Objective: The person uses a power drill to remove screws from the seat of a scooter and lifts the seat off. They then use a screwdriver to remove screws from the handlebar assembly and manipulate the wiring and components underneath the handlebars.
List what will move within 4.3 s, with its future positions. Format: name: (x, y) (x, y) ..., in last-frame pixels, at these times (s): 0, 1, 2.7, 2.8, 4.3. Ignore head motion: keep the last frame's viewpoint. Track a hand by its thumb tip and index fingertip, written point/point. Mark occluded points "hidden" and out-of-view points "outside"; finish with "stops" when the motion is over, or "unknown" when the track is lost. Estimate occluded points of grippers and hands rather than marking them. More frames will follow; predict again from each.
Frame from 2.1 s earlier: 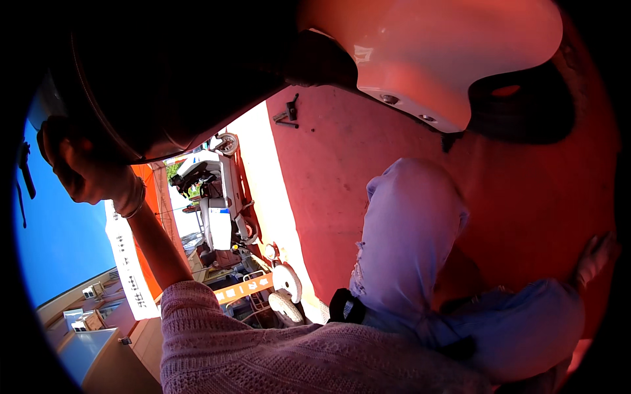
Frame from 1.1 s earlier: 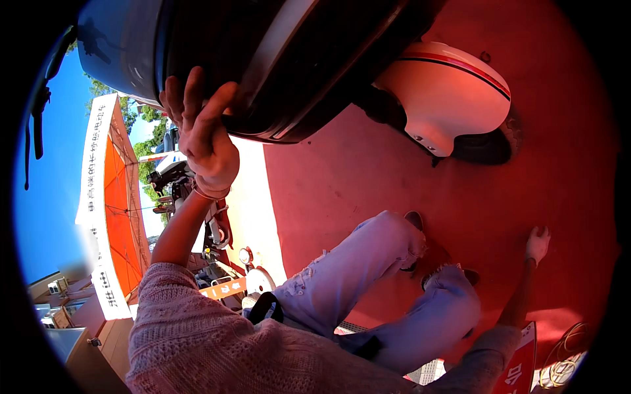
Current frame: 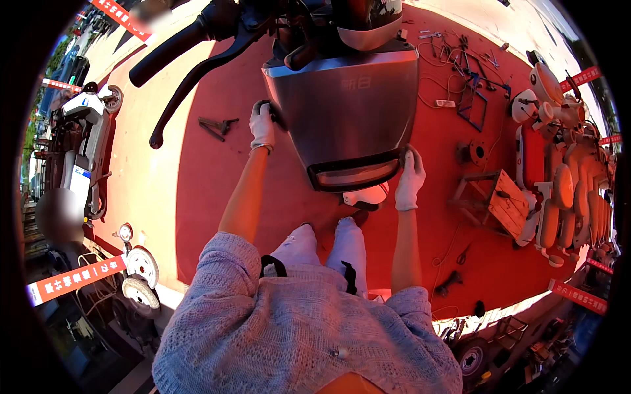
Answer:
gray scooter front panel with headlight: (345, 118) (371, 120) (312, 122) (311, 123) (310, 128)
left hand: (264, 104)/(269, 101) (279, 103)/(282, 105) (391, 115)/(387, 110) (390, 116)/(385, 110) (391, 147)/(384, 144)
right hand: (406, 153)/(402, 145) (269, 88)/(270, 83) (393, 135)/(388, 130) (392, 133)/(387, 129) (391, 143)/(385, 144)

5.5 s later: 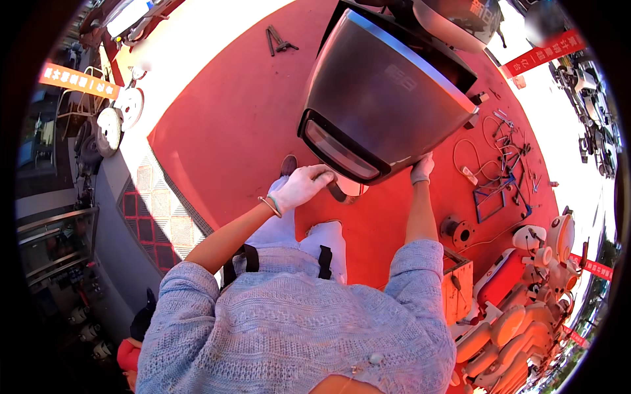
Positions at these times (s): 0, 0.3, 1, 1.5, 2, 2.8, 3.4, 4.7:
gray scooter front panel with headlight: (380, 103) (402, 114) (376, 104) (372, 109) (333, 117) (363, 206) (366, 204) (421, 158)
left hand: (328, 174)/(331, 176) (290, 150)/(295, 153) (316, 118)/(327, 132) (322, 126)/(337, 128) (284, 135)/(301, 139) (300, 180)/(313, 183) (299, 163)/(312, 171) (376, 144)/(377, 148)
right hand: (432, 148)/(421, 146) (441, 151)/(440, 148) (428, 46)/(442, 46) (396, 20)/(419, 42) (374, 36)/(409, 63) (406, 209)/(432, 207) (386, 222)/(421, 210) (367, 208)/(390, 199)

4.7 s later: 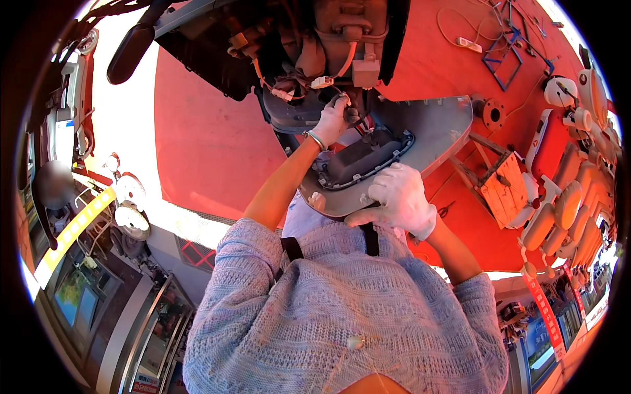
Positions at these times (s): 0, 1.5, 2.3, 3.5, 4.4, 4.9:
gray scooter front panel with headlight: (389, 153) (368, 150) (368, 150) (368, 150) (426, 200) (488, 304)
left hand: (344, 96)/(347, 99) (331, 106)/(341, 112) (322, 110)/(335, 102) (320, 104)/(332, 108) (394, 236)/(385, 225) (441, 304)/(430, 301)
right hand: (356, 224)/(378, 201) (347, 142)/(363, 134) (332, 118)/(337, 125) (345, 130)/(346, 128) (427, 235)/(422, 232) (421, 232)/(413, 236)

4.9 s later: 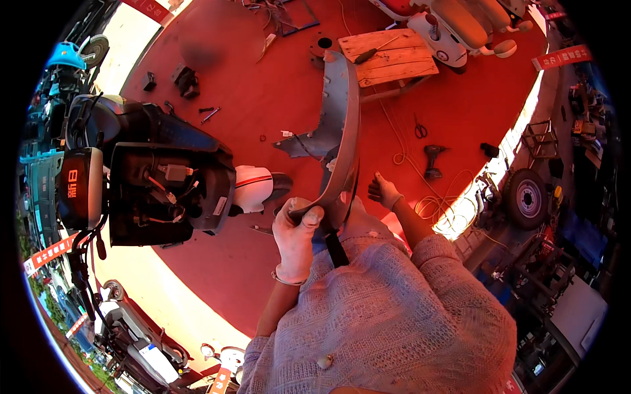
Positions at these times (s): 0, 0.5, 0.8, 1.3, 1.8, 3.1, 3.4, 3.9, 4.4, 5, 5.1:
gray scooter front panel with headlight: (337, 138) (416, 143) (415, 120) (456, 139) (496, 136) (550, 113) (534, 99) (513, 99) (504, 100) stops
left hand: (318, 207)/(311, 217) (401, 260)/(385, 216) (284, 156)/(289, 121) (330, 96)/(346, 101) (421, 79)/(428, 77) (537, 67)/(534, 71) (525, 57)/(520, 58) (512, 69)/(506, 67) (505, 77)/(500, 77) (510, 80)/(507, 79) (517, 84)/(514, 83)
right hand: (375, 172)/(375, 182) (384, 174)/(385, 160) (439, 177)/(426, 162) (496, 228)/(488, 209) (520, 219)/(514, 206) (563, 163)/(554, 159) (544, 136)/(539, 130) (521, 125)/(517, 118) (515, 120)/(512, 113) (514, 117)/(507, 114) (508, 116)/(502, 111)

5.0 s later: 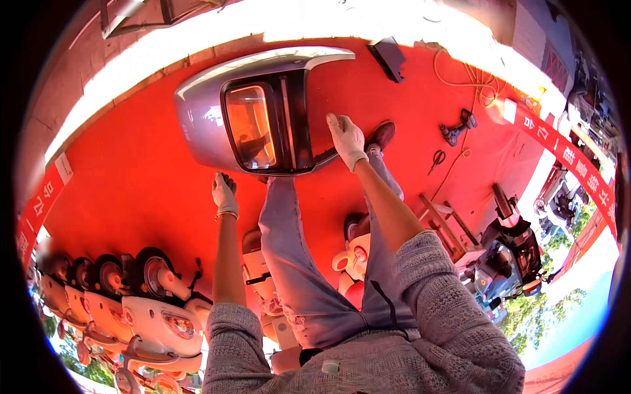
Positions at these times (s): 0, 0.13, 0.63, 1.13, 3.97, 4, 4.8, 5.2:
left hand: (216, 173)/(223, 174) (229, 178)/(237, 179) (367, 159)/(367, 169) (522, 139)/(519, 141) (573, 300)/(575, 301) (573, 297)/(576, 297) (537, 267)/(535, 267) (534, 273)/(532, 272)
right hand: (330, 115)/(335, 124) (386, 148)/(381, 157) (453, 269)/(445, 270) (447, 290)/(447, 286) (546, 325)/(547, 329) (546, 325)/(547, 329) (507, 295)/(506, 295) (503, 293)/(502, 296)

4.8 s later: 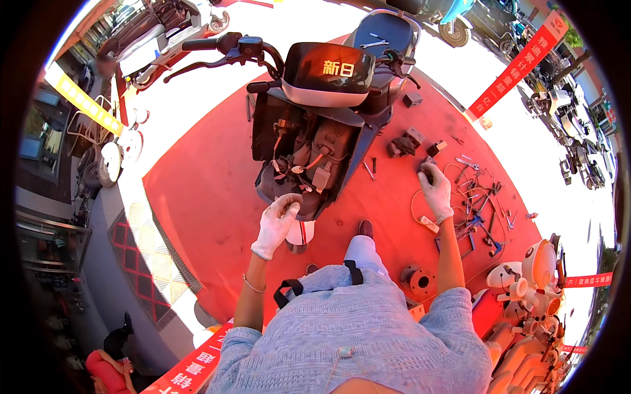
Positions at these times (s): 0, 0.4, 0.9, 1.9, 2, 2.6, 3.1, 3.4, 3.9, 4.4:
black-handled screwdriver: (408, 332) (408, 332) (408, 332) (408, 332) (408, 332) (408, 332) (401, 331) (410, 329) (409, 196) (388, 140)
scooter handlebar assembly with black display housing: (328, 74) (328, 74) (334, 71) (310, 66) (314, 66) (273, 60) (307, 69) (307, 69) (307, 69) (301, 67)
left hand: (293, 205)/(298, 200) (307, 169)/(310, 164) (304, 103)/(305, 108) (270, 81)/(273, 90) (272, 79)/(275, 89) (244, 73)/(243, 81) (231, 130)/(234, 136) (269, 174)/(269, 181) (421, 161)/(424, 156) (395, 62)/(401, 56)
right hand: (421, 174)/(424, 166) (406, 90)/(410, 77) (408, 92)/(412, 97) (428, 130)/(431, 133) (433, 134)/(434, 137) (376, 326)/(373, 326) (397, 322)/(391, 321) (417, 329)/(411, 328) (399, 231)/(390, 220) (392, 168)/(390, 161)

